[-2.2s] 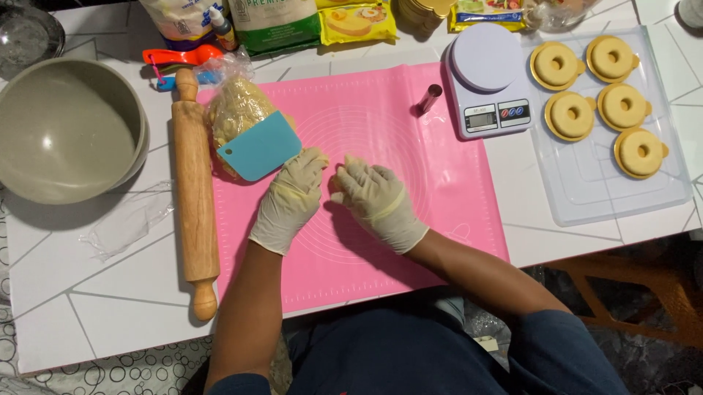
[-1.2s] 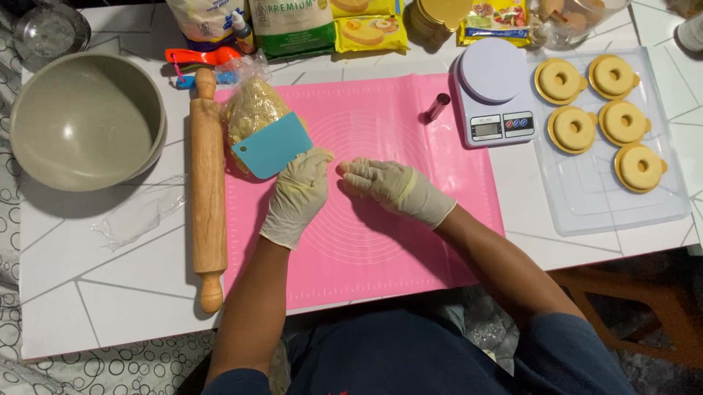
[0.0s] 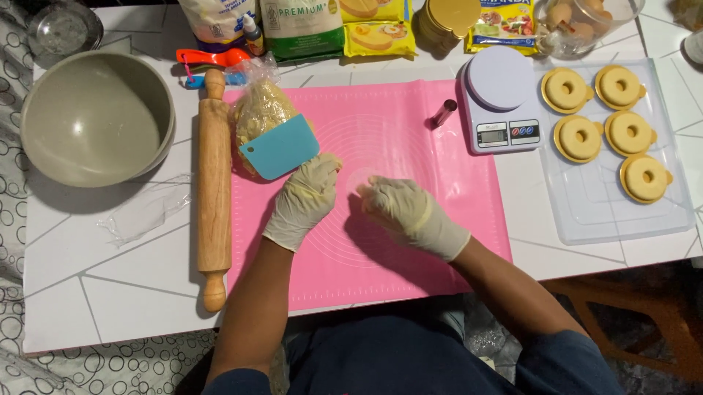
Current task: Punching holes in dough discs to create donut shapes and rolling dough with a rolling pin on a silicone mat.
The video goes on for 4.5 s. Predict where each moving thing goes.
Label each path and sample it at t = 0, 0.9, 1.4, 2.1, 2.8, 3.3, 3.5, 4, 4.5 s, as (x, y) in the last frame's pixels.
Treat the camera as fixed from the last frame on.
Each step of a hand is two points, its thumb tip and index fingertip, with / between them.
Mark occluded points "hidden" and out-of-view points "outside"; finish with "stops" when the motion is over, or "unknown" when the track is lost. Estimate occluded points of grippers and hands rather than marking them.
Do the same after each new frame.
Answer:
wooden rolling pin: (214, 187) (216, 191) (202, 182) (269, 189) (377, 186) (376, 190) (375, 198) (375, 216) (378, 229)
small piece of dough: (366, 194) hidden hidden hidden (378, 210) (378, 210) (377, 215) (376, 200) (381, 209)
left hand: (339, 178)/(342, 166) (255, 227)/(193, 218) (238, 228)/(196, 229) (259, 267)/(243, 253) (327, 219)/(313, 201) (343, 202)/(323, 187) (343, 209)/(329, 196) (345, 224)/(337, 196) (345, 249)/(341, 213)
right hand: (368, 204)/(370, 200) (386, 239)/(359, 221) (382, 239)/(362, 212) (372, 210)/(352, 194) (445, 190)/(442, 146) (421, 179)/(418, 157) (419, 194)/(420, 166) (429, 219)/(429, 188) (425, 241)/(433, 208)

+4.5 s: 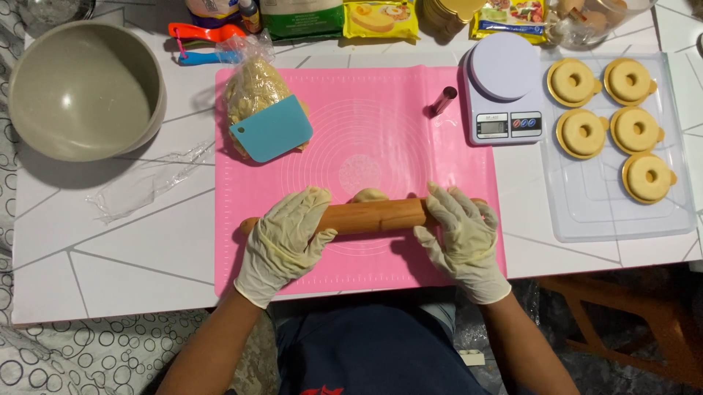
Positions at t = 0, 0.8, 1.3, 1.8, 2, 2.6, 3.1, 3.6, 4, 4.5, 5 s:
wooden rolling pin: (367, 217) (362, 171) (366, 208) (367, 232) (369, 238) (364, 189) (362, 173) (367, 221) (366, 213) (362, 168) (368, 214)
small piece of dough: (369, 196) (369, 181) (372, 192) (376, 225) (378, 234) (373, 198) (371, 177) (375, 211) (374, 200) (371, 170) (374, 202)
left hand: (332, 235)/(329, 199) (324, 144)/(305, 97) (338, 214)/(325, 175) (344, 255)/(335, 215) (344, 262)/(337, 224) (341, 178)/(322, 121) (332, 143)/(314, 90) (346, 257)/(329, 181) (347, 231)/(324, 167) (336, 131)/(307, 74) (351, 240)/(330, 173)
right hand: (414, 231)/(423, 197) (401, 150)/(405, 125) (413, 209)/(416, 174) (411, 246)/(421, 218) (410, 252)/(422, 228) (398, 170)/(412, 124) (394, 154)/(402, 98) (406, 260)/(420, 193) (400, 233)/(420, 169) (386, 133)/(403, 84) (398, 245)/(411, 179)

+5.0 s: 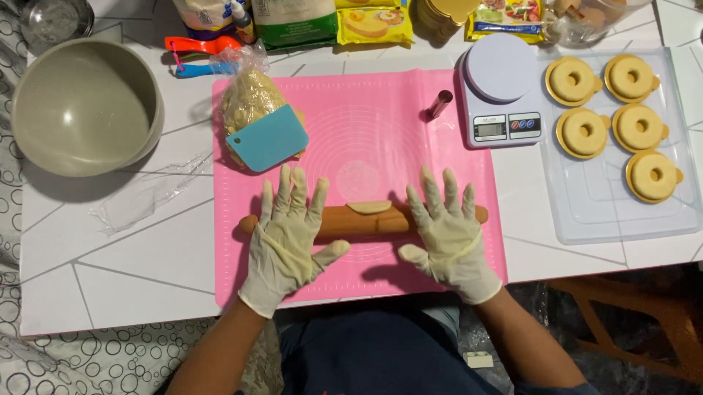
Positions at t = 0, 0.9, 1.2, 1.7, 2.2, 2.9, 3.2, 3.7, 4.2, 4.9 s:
wooden rolling pin: (364, 219) (358, 173) (362, 196) (367, 244) (363, 197) (362, 171) (363, 199) (368, 239) (363, 189) (365, 225)
small piece of dough: (369, 207) (367, 175) (369, 208) (375, 242) (371, 209) (369, 173) (368, 179) (374, 231) (376, 199) (372, 214)
left hand: (348, 246)/(324, 179) (334, 144)/(311, 89) (346, 206)/(321, 145) (350, 316)/(334, 236) (352, 213)/(330, 145) (341, 143)/(331, 94) (351, 212)/(338, 158) (355, 295)/(344, 235) (359, 196)/(339, 141) (366, 282)/(341, 203)
right hand: (395, 250)/(406, 184) (383, 139)/(394, 90) (390, 192)/(402, 136) (413, 297)/(416, 228) (390, 191)/(404, 139) (380, 145)/(391, 92) (388, 205)/(398, 147) (398, 298)/(405, 227) (386, 184)/(400, 133) (391, 268)/(403, 198)

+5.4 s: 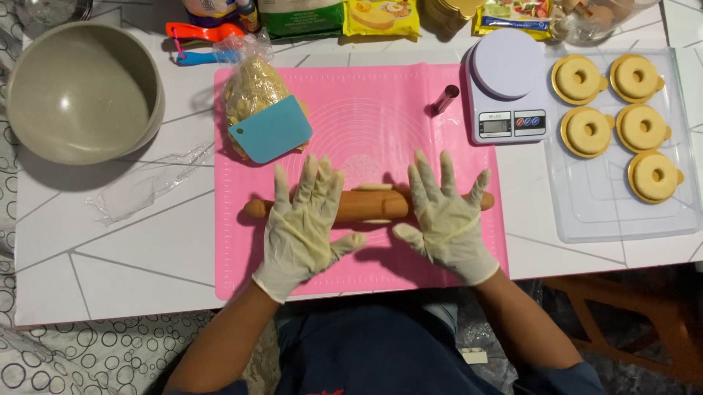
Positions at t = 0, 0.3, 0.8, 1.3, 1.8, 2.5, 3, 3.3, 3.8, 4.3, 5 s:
wooden rolling pin: (369, 205) (365, 169) (367, 181) (370, 234) (367, 187) (369, 202) (370, 228) (368, 183) (369, 190) (371, 237) (369, 192)
small piece of dough: (376, 190) (373, 172) (375, 190) (378, 233) (380, 197) (376, 215) (378, 224) (378, 193) (379, 200) (381, 237) (379, 206)
left hand: (364, 238)/(345, 171) (361, 153)/(345, 100) (358, 183)/(345, 131) (370, 318)/(353, 231) (368, 211)/(345, 144) (374, 245)/(349, 170) (364, 297)/(353, 223) (370, 214)/(350, 143) (367, 224)/(349, 157) (357, 323)/(347, 236) (366, 217)/(351, 151)
right hand: (391, 225)/(409, 162) (385, 150)/(392, 103) (386, 185)/(397, 128) (409, 285)/(408, 226) (389, 183)/(397, 131) (386, 223)/(399, 158) (398, 273)/(406, 205) (388, 180)/(393, 129) (394, 180)/(406, 127) (425, 284)/(424, 214) (392, 179)/(401, 128)

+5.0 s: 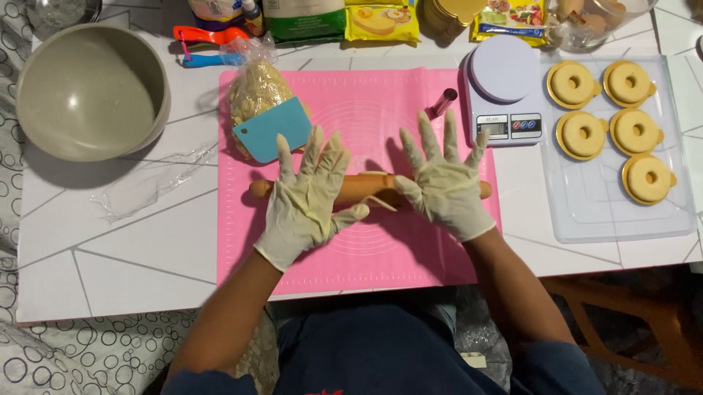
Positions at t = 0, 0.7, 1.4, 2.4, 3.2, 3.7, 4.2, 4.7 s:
wooden rolling pin: (370, 189) (370, 181) (370, 182) (371, 182) (369, 197) (372, 199) stops
small piece of dough: (380, 202) (378, 190) (375, 199) (374, 207) (373, 183) stops
left hand: (367, 213)/(352, 149) (370, 188)/(352, 132) (369, 190)/(349, 133) (346, 204)/(348, 163) (352, 215)/(343, 184) (349, 215)/(338, 173) (348, 217)/(337, 177) (352, 220)/(341, 185)
right hand: (393, 177)/(401, 127) (383, 183)/(379, 138) (377, 215)/(378, 208) (380, 232)/(386, 229) (410, 203)/(406, 190) (358, 169)/(361, 170) (355, 170)/(360, 173) (357, 191)/(359, 183)

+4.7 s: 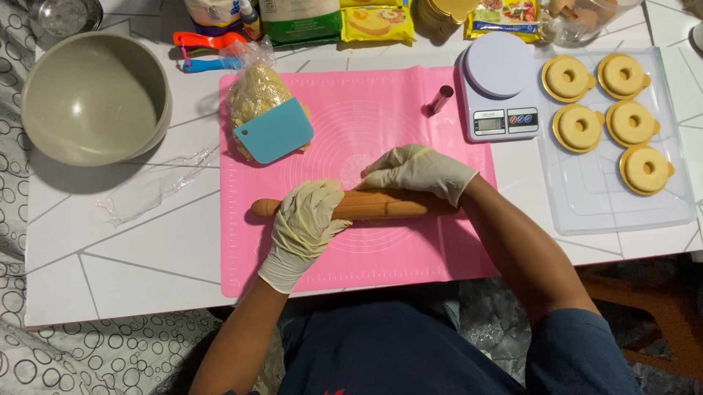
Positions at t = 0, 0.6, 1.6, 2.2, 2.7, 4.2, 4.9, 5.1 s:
wooden rolling pin: (373, 204) (372, 208) (374, 213) (373, 217) (374, 219) (373, 183) (372, 167) (372, 166)
small piece of dough: (371, 183) (367, 189) (372, 186) (373, 192) (370, 200) (380, 205) (377, 183) (376, 176)
left hand: (355, 220)/(344, 186) (349, 221)/(341, 195) (356, 225)/(340, 193) (357, 229)/(342, 202) (355, 230)/(344, 203) (355, 206)/(345, 174) (350, 189)/(343, 146) (349, 186)/(340, 144)
right hand: (360, 190)/(362, 183) (354, 197)/(357, 185) (359, 201)/(353, 182) (362, 212)/(358, 180) (362, 198)/(360, 172) (409, 205)/(403, 165) (358, 186)/(366, 169) (367, 194)/(376, 193)

